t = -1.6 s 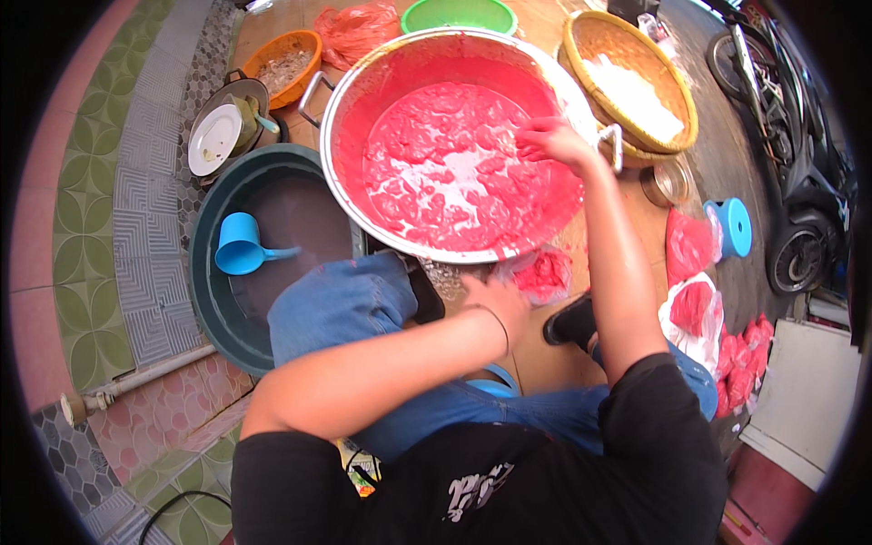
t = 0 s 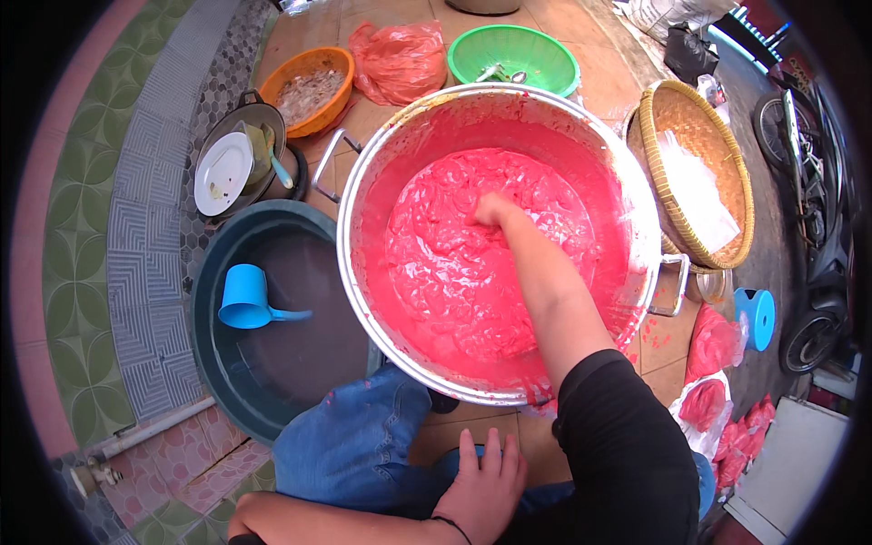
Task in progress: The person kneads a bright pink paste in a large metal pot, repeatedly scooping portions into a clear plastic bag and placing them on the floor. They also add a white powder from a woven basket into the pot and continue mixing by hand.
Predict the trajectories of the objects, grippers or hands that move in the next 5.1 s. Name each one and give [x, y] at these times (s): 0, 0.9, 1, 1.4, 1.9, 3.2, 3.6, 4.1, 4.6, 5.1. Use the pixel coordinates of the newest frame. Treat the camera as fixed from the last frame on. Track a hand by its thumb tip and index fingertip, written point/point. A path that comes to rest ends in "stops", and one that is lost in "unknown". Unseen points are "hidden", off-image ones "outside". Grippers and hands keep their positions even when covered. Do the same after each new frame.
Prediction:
clear plastic bag of pink paste: [542, 407] [542, 407] [542, 407] [542, 407] [537, 357] [538, 373] [538, 373] [538, 373] [556, 387] [547, 405]
handful of pink paste chunks: hidden [599, 287] [632, 309] [645, 397] [543, 344] hidden hidden hidden hidden hidden
left hand: [517, 490]/[515, 460] [508, 499]/[526, 463] [517, 487]/[526, 462] [490, 469]/[483, 436] [516, 364]/[507, 361] unknown
right hand: [468, 225]/[478, 203] [615, 282]/[585, 270] [658, 312]/[624, 288] [671, 402]/[628, 367] [537, 353]/[542, 341] [532, 352]/[531, 343] [534, 355]/[531, 343] [532, 347]/[527, 334] [568, 373]/[565, 369] [519, 249]/[514, 239]

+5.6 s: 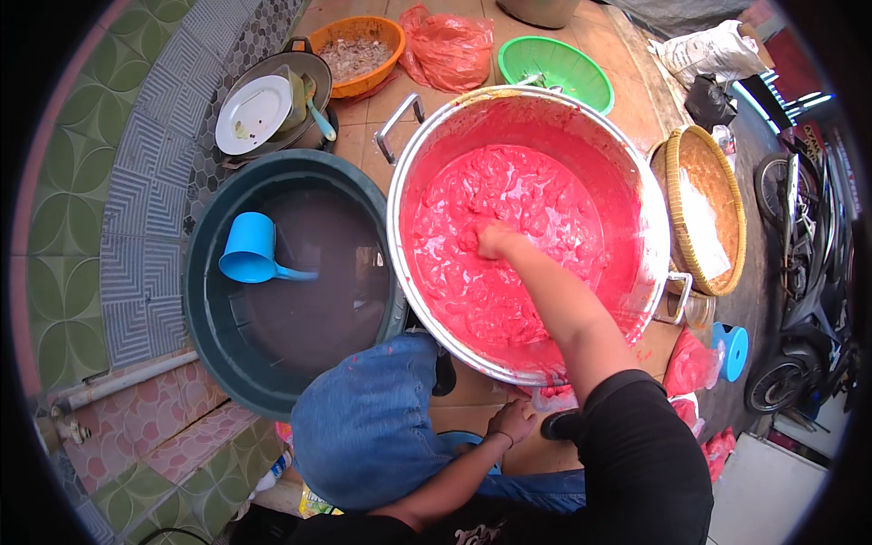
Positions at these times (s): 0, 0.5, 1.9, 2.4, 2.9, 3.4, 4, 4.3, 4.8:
handful of pink paste chunks: hidden [459, 194] [609, 382] hidden hidden hidden hidden hidden hidden
left hand: [536, 414]/[523, 406] [529, 415]/[517, 410] [536, 377]/[525, 365] [536, 390]/[527, 375] [551, 406]/[540, 382] [547, 402]/[537, 381] stops
right hand: [477, 245]/[470, 226] [441, 194]/[462, 188] [603, 394]/[600, 364] [603, 383]/[597, 370] [453, 291]/[443, 260] [474, 270]/[467, 257] [464, 310]/[457, 303] [457, 311]/[459, 303] [457, 195]/[452, 193]

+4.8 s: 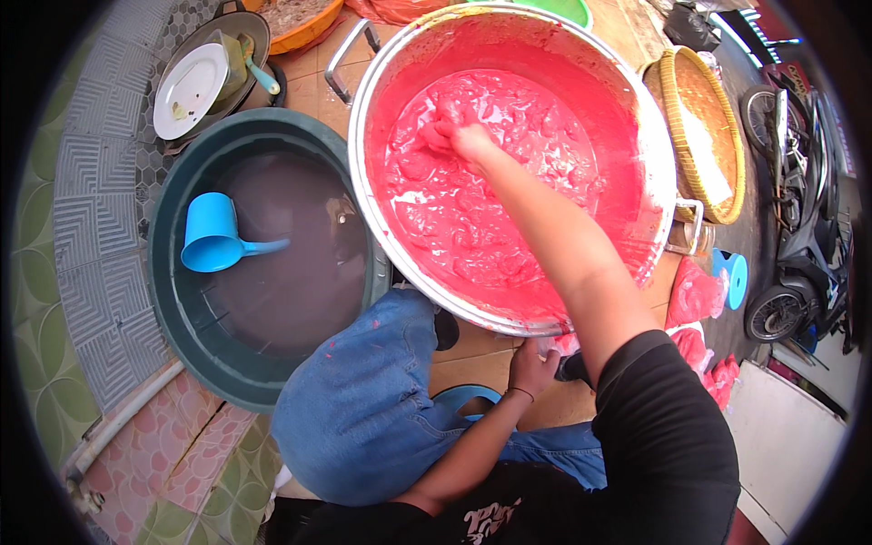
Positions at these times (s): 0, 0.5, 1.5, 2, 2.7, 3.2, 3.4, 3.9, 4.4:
clear plastic bag of pink paste: [561, 343] [545, 354] [548, 299] [535, 290] [642, 319] [679, 312] [667, 304] stops
handful of pink paste chunks: [443, 132] [412, 129] [597, 323] hidden hidden hidden hidden hidden hidden
left hand: [553, 350]/[541, 330] [554, 350]/[542, 340] [540, 315]/[531, 310] [540, 302]/[529, 297] [717, 323]/[711, 323] [737, 300]/[731, 302] [730, 289]/[725, 287] [699, 311]/[685, 291] [717, 317]/[708, 313]
right hand: [430, 131]/[424, 129] [396, 123]/[393, 126] [593, 336]/[589, 329] [620, 325]/[609, 311] [681, 367]/[682, 350] [667, 407]/[665, 395] [654, 393]/[650, 382] [631, 334]/[624, 325] [623, 322]/[614, 313]

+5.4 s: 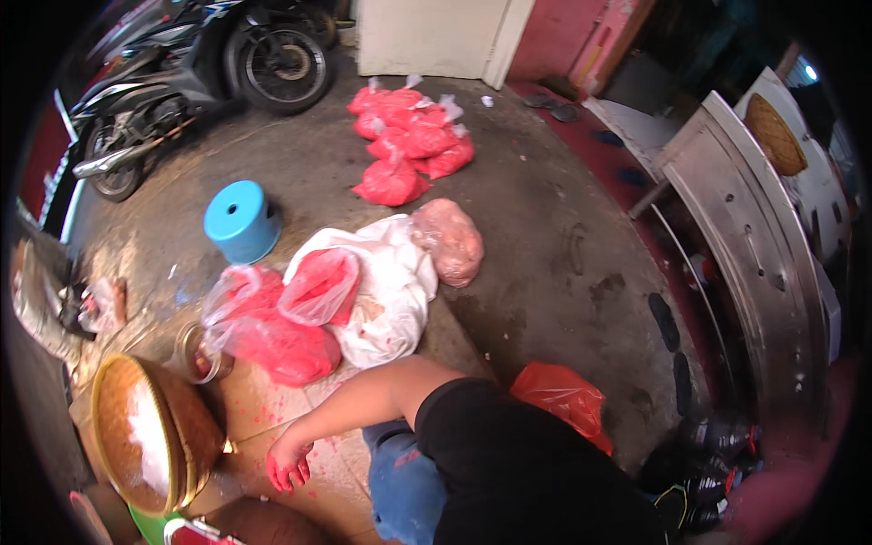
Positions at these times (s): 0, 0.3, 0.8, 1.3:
right hand: [287, 486]/[285, 487] [288, 535]/[290, 534] [315, 527]/[310, 521] [290, 492]/[284, 482]

